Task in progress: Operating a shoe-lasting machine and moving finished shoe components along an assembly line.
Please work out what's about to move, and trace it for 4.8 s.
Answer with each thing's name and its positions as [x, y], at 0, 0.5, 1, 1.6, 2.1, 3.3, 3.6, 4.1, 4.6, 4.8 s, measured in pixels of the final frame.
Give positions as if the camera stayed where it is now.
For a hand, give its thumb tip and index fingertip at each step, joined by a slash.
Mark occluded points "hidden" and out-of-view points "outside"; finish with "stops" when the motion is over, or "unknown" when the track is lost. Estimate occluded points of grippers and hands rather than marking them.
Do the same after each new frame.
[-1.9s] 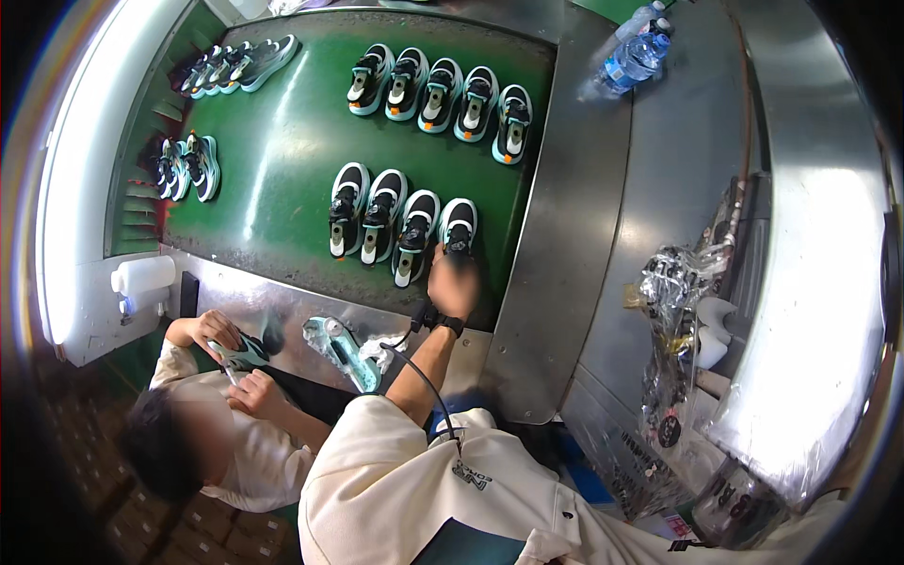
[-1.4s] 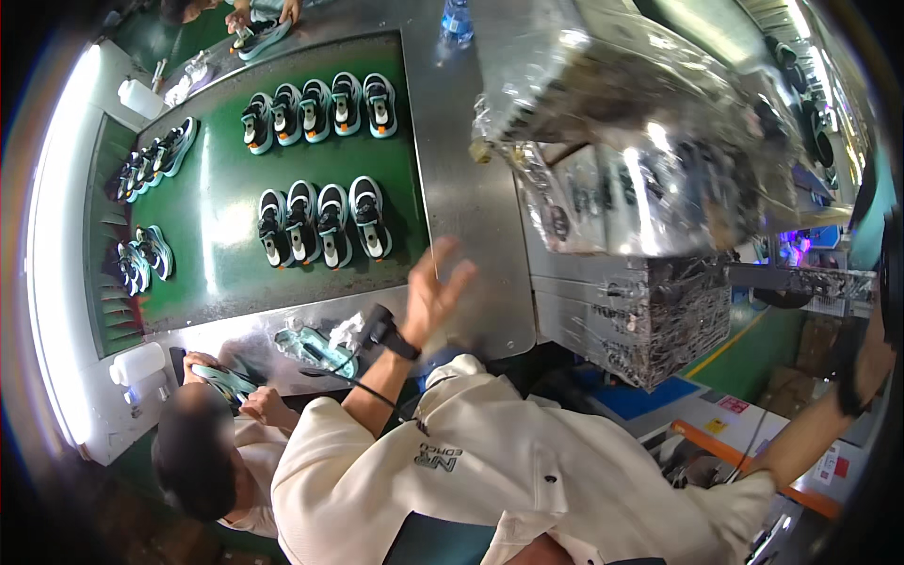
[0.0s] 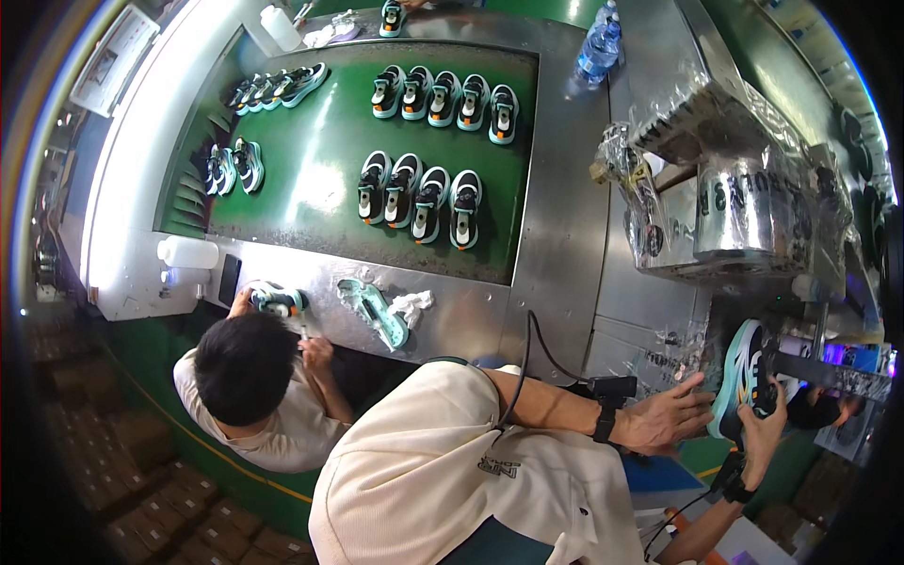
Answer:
black and mint sneaker: [744, 379] [731, 374] [709, 500] outside outside outside hidden hidden hidden hidden
black and mint sneaker: hidden hidden hidden outside outside [588, 483] [514, 331] [485, 208] [489, 205] [546, 256]
black and mint sneaker: hidden hidden hidden hidden hidden hidden hidden [850, 149] [874, 175] [857, 391]
left hand: [676, 457]/[711, 416] [664, 440]/[698, 410] [693, 482]/[716, 449] outside outside [568, 461]/[570, 449] [508, 324]/[503, 314] [477, 226]/[456, 209] [490, 226]/[469, 200] [609, 335]/[615, 331]
right hand: [749, 408]/[769, 377] [730, 389]/[759, 374] [688, 506]/[708, 504] outside outside [572, 517]/[571, 515] [642, 527]/[645, 526] unknown

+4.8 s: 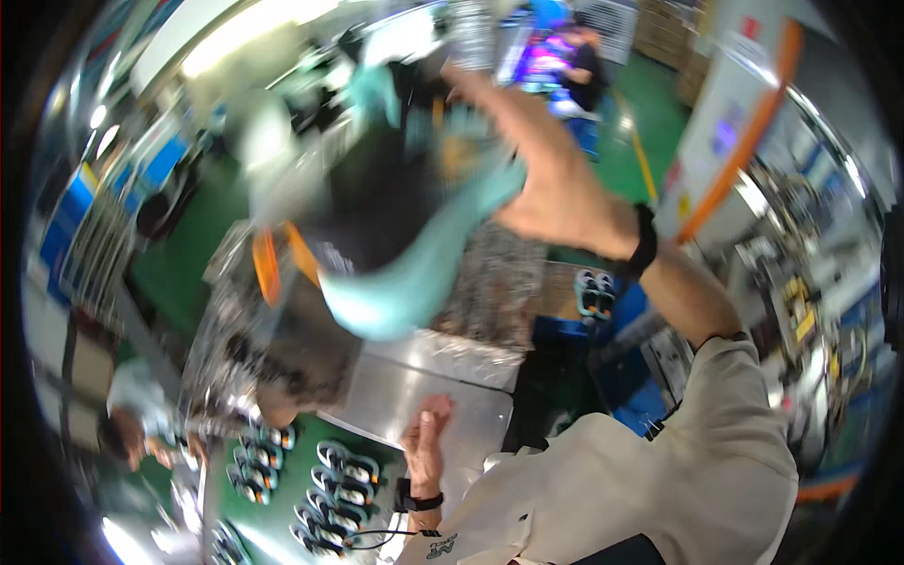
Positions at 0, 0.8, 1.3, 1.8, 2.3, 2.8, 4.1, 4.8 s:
black and mint sneaker: [395, 205] [790, 408] [798, 473] [820, 399] [774, 338] [780, 344] stops
black and mint sneaker: hidden hidden [804, 380] [792, 356] [723, 297] [708, 319] [697, 350] [499, 451]
left hand: [422, 417]/[430, 401] [784, 414]/[785, 385] [791, 397]/[785, 382] [776, 362]/[774, 362] [699, 311]/[693, 304] [681, 326]/[675, 321] [663, 372]/[658, 367] [489, 458]/[488, 456]
right hand: [476, 183]/[459, 73] [777, 424]/[780, 419] [793, 483]/[797, 490] [821, 409]/[823, 413] [771, 341]/[777, 344] [860, 303]/[861, 302] [832, 341]/[829, 337] [681, 357]/[686, 351]

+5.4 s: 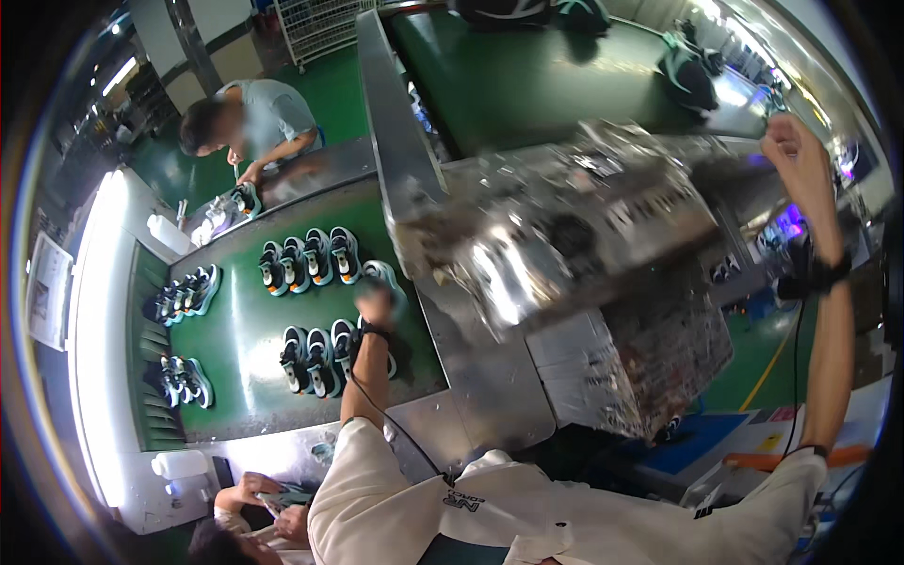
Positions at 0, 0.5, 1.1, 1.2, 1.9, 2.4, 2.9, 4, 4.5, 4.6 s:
black and mint sneaker: [380, 287] [355, 257] stops
black and mint sneaker: hidden [721, 94] [739, 525] [731, 546] outside outside outside stops
black and mint sneaker: hidden hidden hidden hidden outside outside [721, 555] [707, 529] [700, 544] [685, 544]
left hand: [378, 291]/[368, 289] [469, 333]/[464, 323] [720, 509]/[721, 511] [720, 539]/[721, 540] outside outside [709, 549]/[712, 536] [693, 523]/[694, 513] [678, 537]/[679, 528] [662, 540]/[663, 528]
right hand: [770, 149]/[767, 123] [738, 96]/[728, 65] [783, 506]/[784, 488] outside/[747, 550] outside outside outside unknown

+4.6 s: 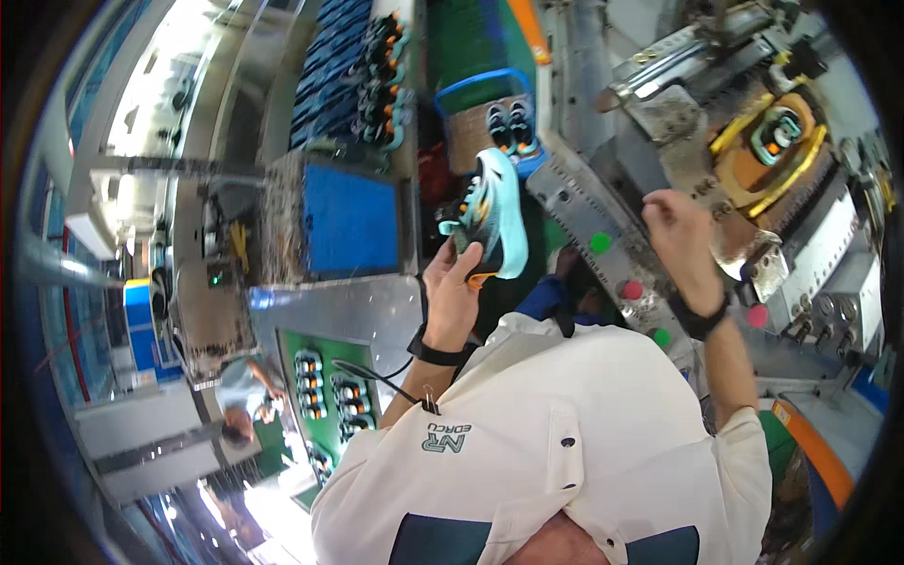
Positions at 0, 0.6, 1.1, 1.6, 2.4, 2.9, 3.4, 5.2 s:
black and mint sneaker: [489, 216] [395, 329] [324, 345] [299, 338] [303, 348] stops
black and mint sneaker: hidden hidden hidden hidden [255, 243] [681, 246] [828, 379] [784, 144]
black and mint sneaker: hidden hidden hidden hidden hidden [851, 311] [812, 172] [511, 141]
left hand: [477, 245]/[479, 230] [407, 330]/[408, 326] [331, 340]/[337, 344] [325, 330]/[320, 343] [220, 264]/[252, 232] [651, 272]/[663, 200] [802, 189]/[790, 168] [469, 177]/[471, 171]
right hand: [666, 204]/[667, 195] [589, 157]/[589, 147] [153, 232]/[144, 237] [168, 291]/[163, 289] [180, 214]/[187, 201] [659, 292]/[715, 262] [815, 399]/[830, 396] unknown

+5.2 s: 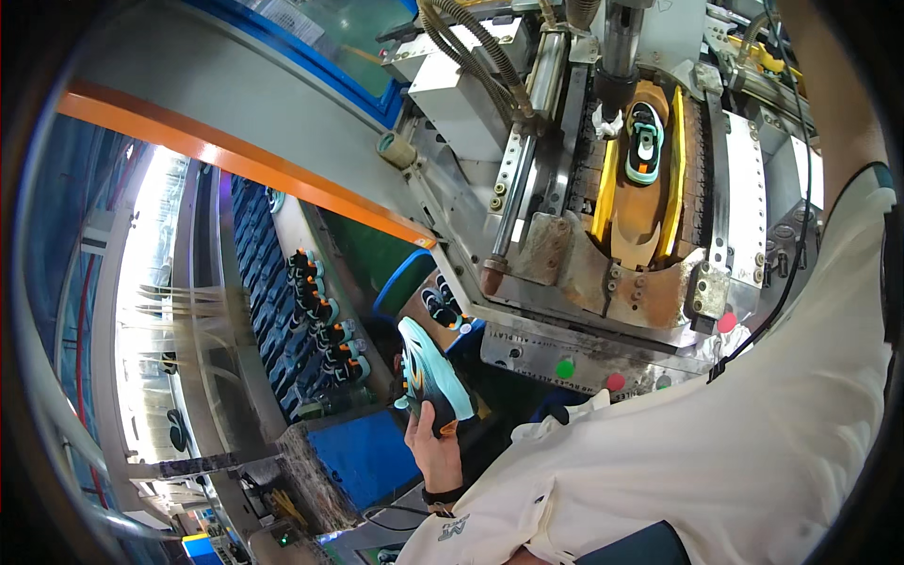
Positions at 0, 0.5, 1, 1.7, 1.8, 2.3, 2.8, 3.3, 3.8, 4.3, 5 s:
black and mint sneaker: hidden hidden hidden hidden hidden hidden hidden hidden [740, 188] [651, 150] [425, 336]
black and mint sneaker: [429, 377] [437, 418] [451, 483] [450, 558] [449, 558] [444, 561] outside hidden hidden hidden hidden
black and mint sneaker: hidden hidden hidden hidden hidden hidden [241, 536] [434, 468] [801, 324] [801, 211] [644, 141]
left hand: [423, 406]/[424, 396] [443, 433]/[439, 417] [475, 477]/[468, 469] [456, 549]/[459, 557] [460, 544]/[460, 556] [459, 545]/[460, 558] [351, 547]/[351, 521] [432, 449]/[451, 415] [736, 236]/[705, 207] [652, 155]/[635, 145] [413, 375]/[417, 359]

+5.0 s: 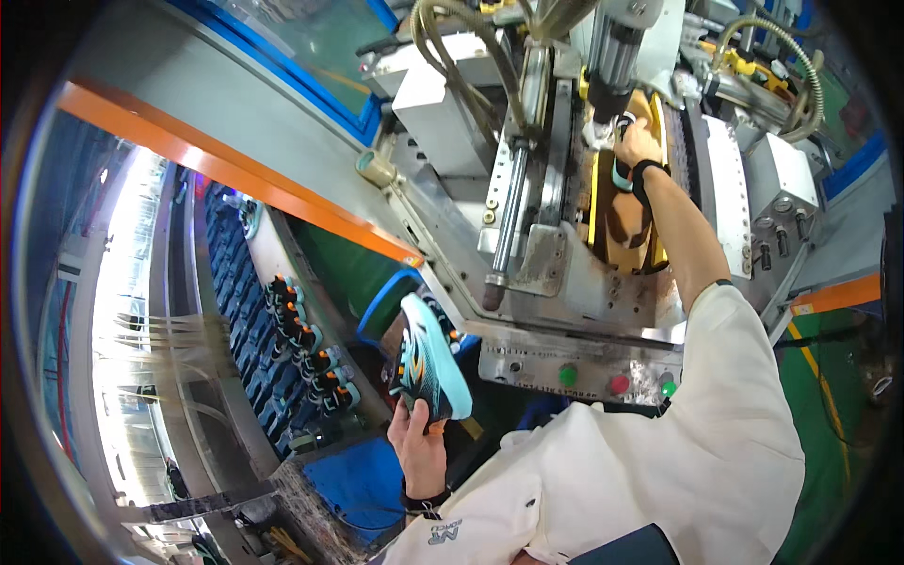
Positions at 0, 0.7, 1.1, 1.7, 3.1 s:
black and mint sneaker: [429, 362] [445, 400] [448, 403] [478, 417] [482, 428]
left hand: [418, 403]/[420, 386] [434, 431]/[437, 422] [435, 438]/[439, 429] [464, 442]/[468, 432] [462, 452]/[465, 445]

